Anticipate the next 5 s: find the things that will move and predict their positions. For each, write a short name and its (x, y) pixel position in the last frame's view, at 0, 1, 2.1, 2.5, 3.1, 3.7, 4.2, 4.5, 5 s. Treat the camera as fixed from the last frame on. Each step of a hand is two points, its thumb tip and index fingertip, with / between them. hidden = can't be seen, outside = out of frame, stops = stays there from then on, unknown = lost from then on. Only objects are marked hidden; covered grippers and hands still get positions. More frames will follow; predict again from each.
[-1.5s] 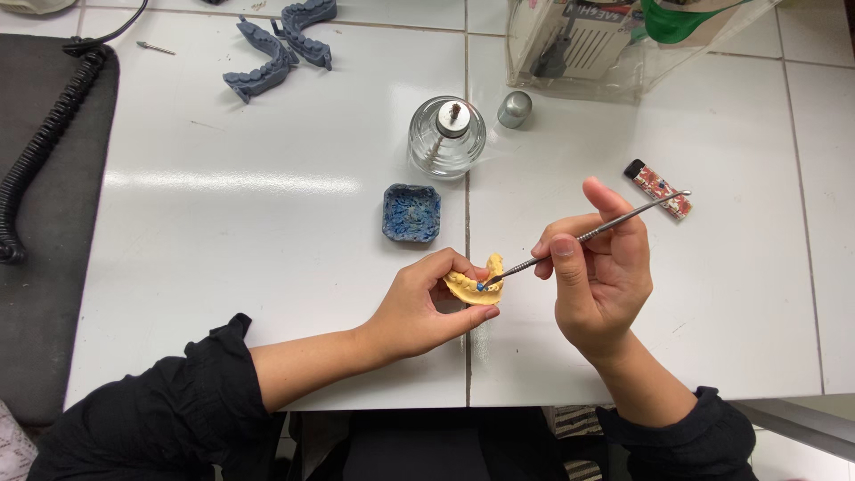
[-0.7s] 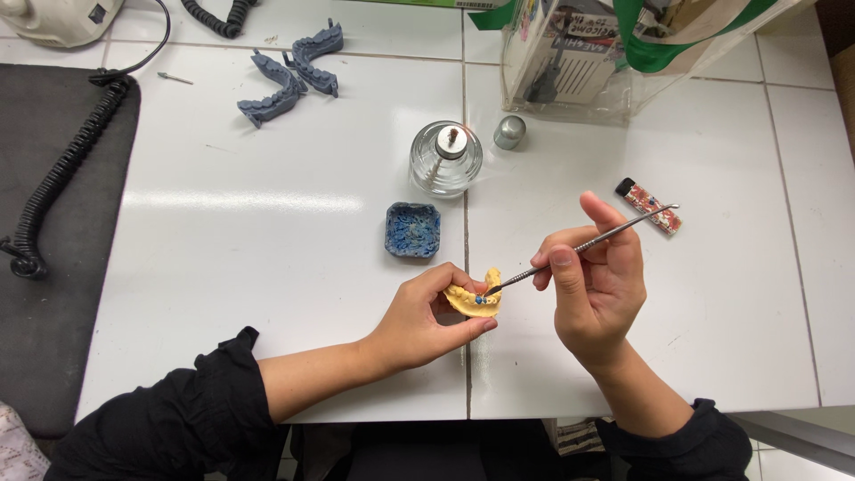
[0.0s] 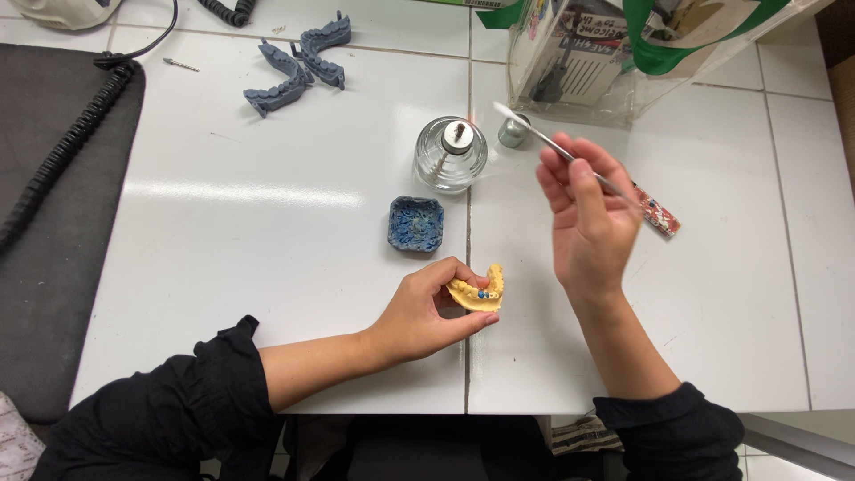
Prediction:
metal wax carving tool: (568, 156) (591, 213) (568, 223) (565, 223) (568, 222) (566, 223) (568, 222) (588, 213) (568, 172)
left hand: (490, 321)/(480, 293) (487, 301)/(477, 278) (487, 305)/(476, 281) stops
right hand: (584, 169)/(578, 146) (582, 215)/(602, 173) (546, 227)/(563, 186) (544, 227)/(561, 187) (548, 224)/(565, 184) (548, 222)/(566, 184) (548, 223)/(566, 186) (571, 213)/(587, 185) (587, 178)/(577, 163)

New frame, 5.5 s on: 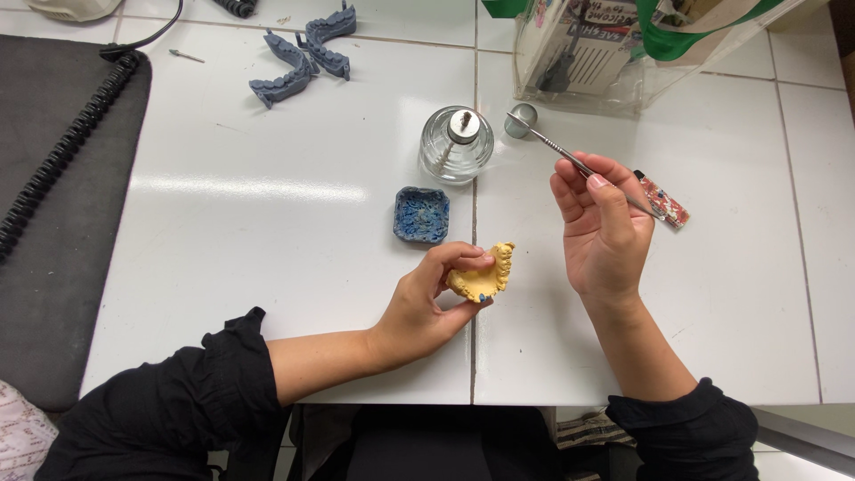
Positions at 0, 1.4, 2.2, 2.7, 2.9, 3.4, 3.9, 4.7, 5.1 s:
yellow dental cast: (482, 277) (496, 310) (499, 313) (491, 303) (492, 301) (496, 302) (494, 299) (471, 253) (472, 257)
metal wax carving tool: (583, 166) (527, 191) (485, 207) (478, 199) (488, 190) (562, 147) (557, 152) (609, 219) (588, 226)
left hand: (488, 305)/(481, 251) (504, 342)/(499, 306) (507, 345)/(501, 310) (501, 333)/(493, 300) (500, 331)/(492, 299) (505, 332)/(498, 300) (504, 327)/(495, 295) (486, 277)/(461, 233) (487, 279)/(463, 236)
right hand: (598, 178)/(588, 159) (532, 192)/(527, 183) (485, 209)/(478, 204) (481, 199)/(475, 196) (499, 188)/(493, 183) (566, 154)/(564, 140) (556, 155)/(554, 143) (598, 217)/(597, 210) (578, 223)/(579, 217)

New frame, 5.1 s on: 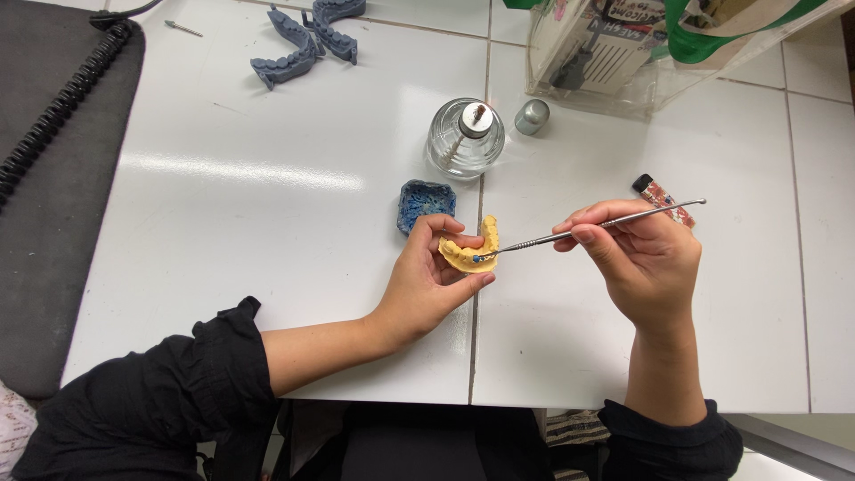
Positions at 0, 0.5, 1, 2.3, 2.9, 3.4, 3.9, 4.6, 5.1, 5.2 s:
metal wax carving tool: (592, 228) (585, 230) (583, 229) (583, 228) (581, 227) (580, 227) (580, 228) (584, 225) (605, 199) (609, 187)
right hand: (582, 225)/(583, 218) (574, 228)/(575, 220) (571, 227)/(571, 218) (571, 225)/(573, 216) (570, 223)/(570, 217) (567, 225)/(568, 218) (568, 226)/(568, 218) (571, 221)/(571, 215) (618, 191)/(611, 187) (632, 177)/(620, 177)

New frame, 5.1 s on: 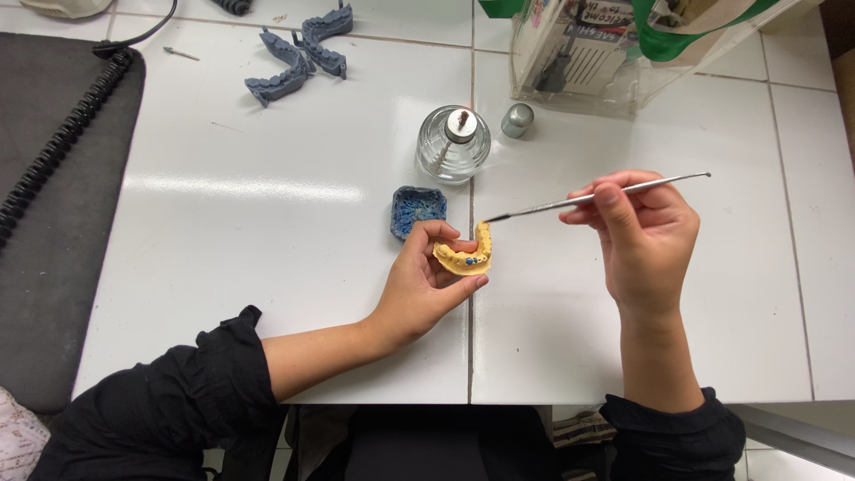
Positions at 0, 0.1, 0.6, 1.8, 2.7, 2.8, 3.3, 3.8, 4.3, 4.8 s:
yellow dental cast: (465, 257) (466, 257) (472, 262) (498, 298) (488, 287) (487, 285) (479, 266) (473, 258) stops
metal wax carving tool: (596, 196) (600, 184) (554, 151) (489, 205) (493, 191) (507, 183) (561, 141) (598, 182) (574, 221) (567, 221)
left hand: (479, 280)/(459, 238) (479, 280)/(460, 239) (484, 287)/(466, 246) (501, 331)/(498, 284) (495, 316)/(488, 269) (495, 313)/(486, 266) (494, 293)/(473, 243) (488, 280)/(464, 234) stops
right hand: (608, 188)/(601, 185) (621, 174)/(610, 175) (570, 164)/(564, 141) (488, 208)/(481, 199) (503, 191)/(495, 185) (518, 184)/(512, 175) (564, 146)/(562, 134) (600, 182)/(629, 142) (571, 219)/(588, 188) (557, 221)/(575, 192)

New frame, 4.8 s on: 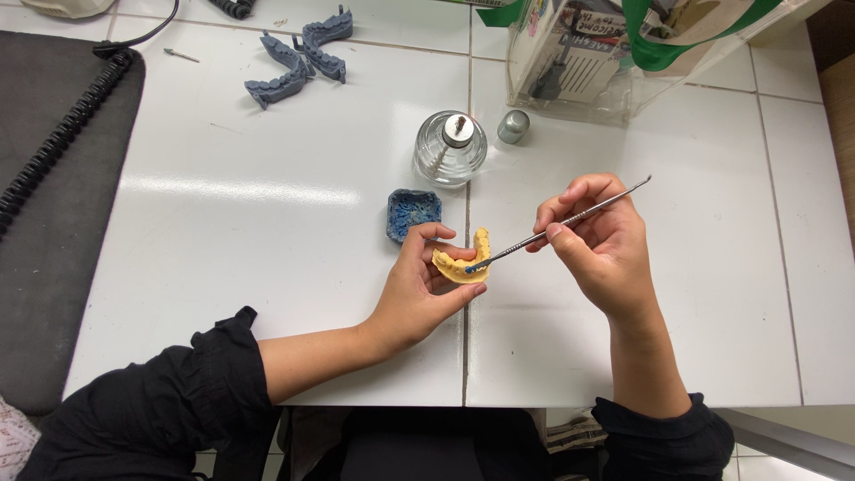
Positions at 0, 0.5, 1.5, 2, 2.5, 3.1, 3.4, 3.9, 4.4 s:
metal wax carving tool: (561, 226) (559, 226) (560, 224) (561, 225) (560, 224) (570, 214) (568, 179) (538, 160) (584, 191)
right hand: (552, 226)/(569, 198) (549, 226)/(565, 196) (552, 223)/(567, 196) (554, 224)/(568, 197) (553, 223)/(567, 196) (564, 210)/(583, 187) (578, 182)/(576, 171) (548, 175)/(541, 152) (602, 186)/(615, 157)

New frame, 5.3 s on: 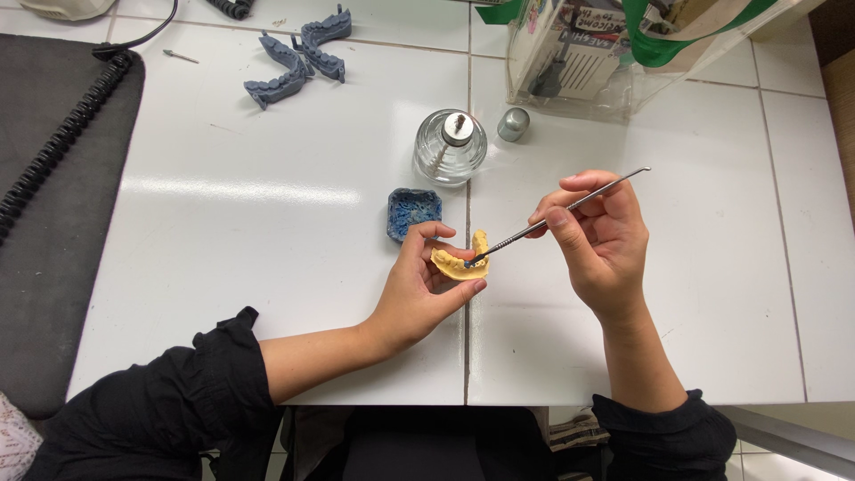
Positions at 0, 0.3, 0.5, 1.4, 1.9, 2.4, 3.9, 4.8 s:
metal wax carving tool: (558, 214) (558, 214) (558, 213) (558, 215) (559, 213) (560, 212) (612, 161) (535, 153)
left hand: (477, 285)/(454, 236) (477, 286)/(454, 237) (477, 285)/(454, 236) (476, 285)/(453, 236) (477, 285)/(454, 238) (476, 285)/(454, 238) (466, 288)/(463, 266) (473, 271)/(446, 236)
right hand: (554, 213)/(566, 185) (551, 212)/(565, 184) (551, 210)/(566, 184) (553, 213)/(566, 185) (555, 211)/(568, 183) (555, 210)/(568, 182) (637, 160)/(649, 158) (551, 164)/(543, 145)

